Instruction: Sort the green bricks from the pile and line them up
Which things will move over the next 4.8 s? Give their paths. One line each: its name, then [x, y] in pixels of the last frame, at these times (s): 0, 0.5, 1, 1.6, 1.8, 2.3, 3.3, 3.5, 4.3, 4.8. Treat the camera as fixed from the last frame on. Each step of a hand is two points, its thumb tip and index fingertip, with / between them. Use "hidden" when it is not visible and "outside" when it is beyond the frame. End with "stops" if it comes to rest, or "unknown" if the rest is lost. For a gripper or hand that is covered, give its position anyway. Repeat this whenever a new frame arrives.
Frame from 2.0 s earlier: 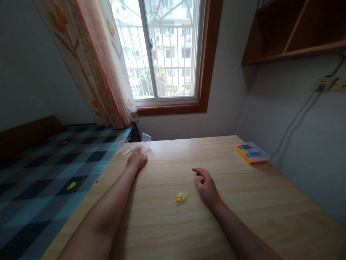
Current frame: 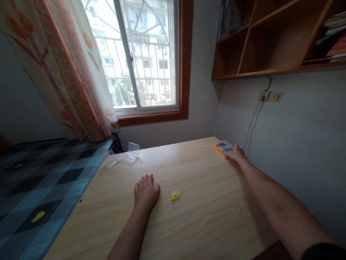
clear plastic hinged box: [225, 148] [203, 157] [177, 173] [177, 179] [180, 182] [180, 183] [178, 187] [178, 187] [173, 196] [188, 170]
bunch of small blue bricks: [228, 149] [200, 154] [175, 171] [175, 180] [176, 182] [178, 181] [176, 187] [177, 186] [170, 194] [187, 169]
left hand: [155, 184]/[151, 175] [155, 178]/[156, 171] [171, 187]/[172, 173] [168, 187]/[172, 178] [170, 190]/[175, 181] [176, 194]/[179, 180] [175, 192]/[179, 183] [176, 192]/[180, 183] [157, 175]/[161, 176] [176, 199]/[172, 183]
right hand: [225, 152]/[233, 146] [202, 163]/[207, 150] [176, 185]/[181, 165] [181, 185]/[180, 165] [185, 186]/[179, 167] [180, 194]/[177, 172] [182, 193]/[177, 168] [183, 193]/[177, 168] [182, 202]/[173, 175] [193, 177]/[190, 158]

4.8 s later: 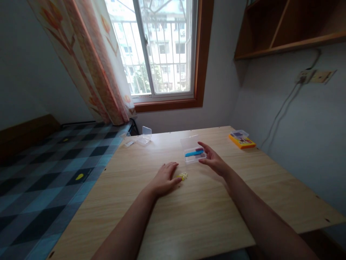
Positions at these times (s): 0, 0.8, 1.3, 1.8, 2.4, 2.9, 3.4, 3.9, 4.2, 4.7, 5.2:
clear plastic hinged box: [195, 154] [198, 160] [199, 159] [196, 167] [183, 168] [178, 171] [168, 178] [173, 170] [186, 161] [199, 156] [197, 160]
bunch of small blue bricks: [194, 153] [195, 159] [196, 158] [194, 164] [188, 168] [186, 177] stops
left hand: [181, 178]/[179, 165] [189, 183]/[190, 168] [189, 182]/[191, 177] [190, 184]/[185, 166] [192, 183]/[185, 168] [193, 182]/[186, 168] [188, 178]/[187, 168] unknown
right hand: [199, 161]/[198, 143] [207, 163]/[197, 151] [207, 155]/[198, 149] [198, 158]/[193, 155] [190, 166]/[182, 162] [185, 170]/[177, 166] [176, 190]/[167, 187] [184, 177]/[174, 175] [198, 164]/[188, 156] [206, 155]/[203, 148] [204, 156]/[202, 148]

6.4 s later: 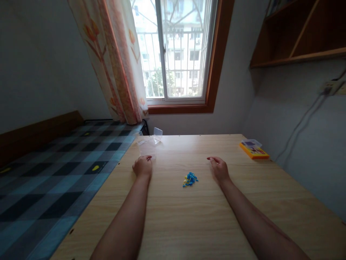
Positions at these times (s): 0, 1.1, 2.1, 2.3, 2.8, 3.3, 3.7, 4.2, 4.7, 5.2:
clear plastic hinged box: [147, 152] [137, 145] stops
clear plastic hinged box: [252, 144] [252, 144] [252, 144] [252, 144] [249, 142] [240, 142] [200, 157] [191, 171] [191, 173] [185, 178]
bunch of small brown bricks: [250, 144] [250, 144] [250, 144] [250, 144] [245, 142] [240, 140] [201, 156] [191, 171] [190, 171] [183, 176]
left hand: [149, 160]/[151, 157] [136, 150]/[136, 147] [153, 158]/[154, 157] [154, 159]/[155, 158] [153, 158]/[154, 158] [154, 155]/[154, 156] [173, 160]/[174, 155] [187, 177]/[192, 166] [185, 169]/[189, 165] [175, 156]/[179, 158]
right hand: [211, 158]/[207, 159] [208, 157]/[205, 158] [247, 144]/[244, 137] [255, 145]/[254, 133] [252, 147]/[248, 138] [239, 145]/[242, 139] [201, 162]/[201, 151] [189, 178]/[189, 159] [189, 182]/[193, 155] [189, 190]/[185, 164]

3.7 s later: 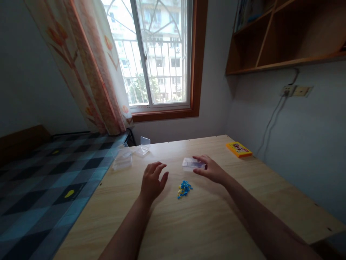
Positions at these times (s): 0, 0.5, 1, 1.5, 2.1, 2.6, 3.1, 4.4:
clear plastic hinged box: [193, 165] [185, 181] [186, 184] [180, 190] [202, 175] [194, 179] [188, 182] [178, 184]
bunch of small brown bricks: [194, 164] [185, 181] [184, 182] [178, 188] [202, 173] [196, 177] [190, 181] hidden
left hand: [165, 171]/[166, 165] [182, 188]/[186, 175] [179, 179]/[182, 174] [167, 167]/[171, 168] [186, 191]/[182, 175] [195, 197]/[187, 176] [195, 194]/[187, 178] unknown
right hand: [194, 169]/[192, 157] [184, 189]/[182, 168] [184, 193]/[185, 162] [185, 203]/[178, 174] [204, 181]/[199, 159] [202, 185]/[189, 168] [195, 189]/[183, 172] [192, 191]/[178, 192]

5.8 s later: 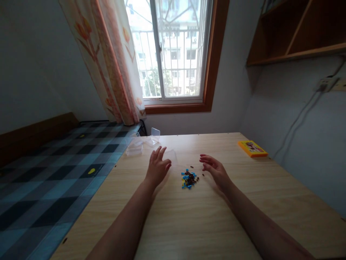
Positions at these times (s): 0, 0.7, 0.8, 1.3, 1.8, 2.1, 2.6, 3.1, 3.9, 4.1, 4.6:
clear plastic hinged box: [169, 158] [156, 156] [157, 156] [151, 149] stops
orange plastic case: [252, 149] [252, 149] [252, 149] [252, 149] [252, 149] [252, 149] [250, 147] [246, 148] [196, 154] stops
left hand: [169, 164]/[171, 165] [158, 167]/[158, 161] [160, 168]/[156, 160] [158, 159]/[151, 152] [156, 156]/[151, 148] [156, 157]/[156, 158] [155, 158]/[156, 161] [158, 158]/[159, 161] [179, 165]/[182, 155] [181, 165]/[183, 154] [186, 161]/[186, 152]
right hand: [203, 164]/[201, 160] [214, 157]/[212, 156] [213, 157]/[212, 156] [213, 157]/[211, 157] [212, 157]/[209, 156] [222, 161]/[220, 150] [247, 153]/[265, 147] [244, 153]/[254, 148] [204, 164]/[202, 150] stops

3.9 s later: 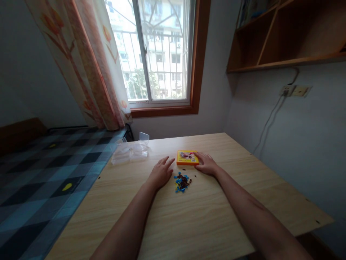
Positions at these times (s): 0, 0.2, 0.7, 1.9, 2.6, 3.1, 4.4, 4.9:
left hand: [171, 170]/[174, 159] [173, 170]/[174, 158] [178, 166]/[178, 156] [177, 159]/[176, 153] [177, 155]/[178, 152] [176, 154]/[178, 155] [179, 162]/[179, 159] unknown
right hand: [196, 166]/[193, 152] [196, 166]/[194, 152] [196, 167]/[192, 152] [194, 162]/[196, 149] [196, 155]/[198, 148] [200, 153]/[201, 149] [203, 151]/[204, 144] [203, 152]/[205, 145]

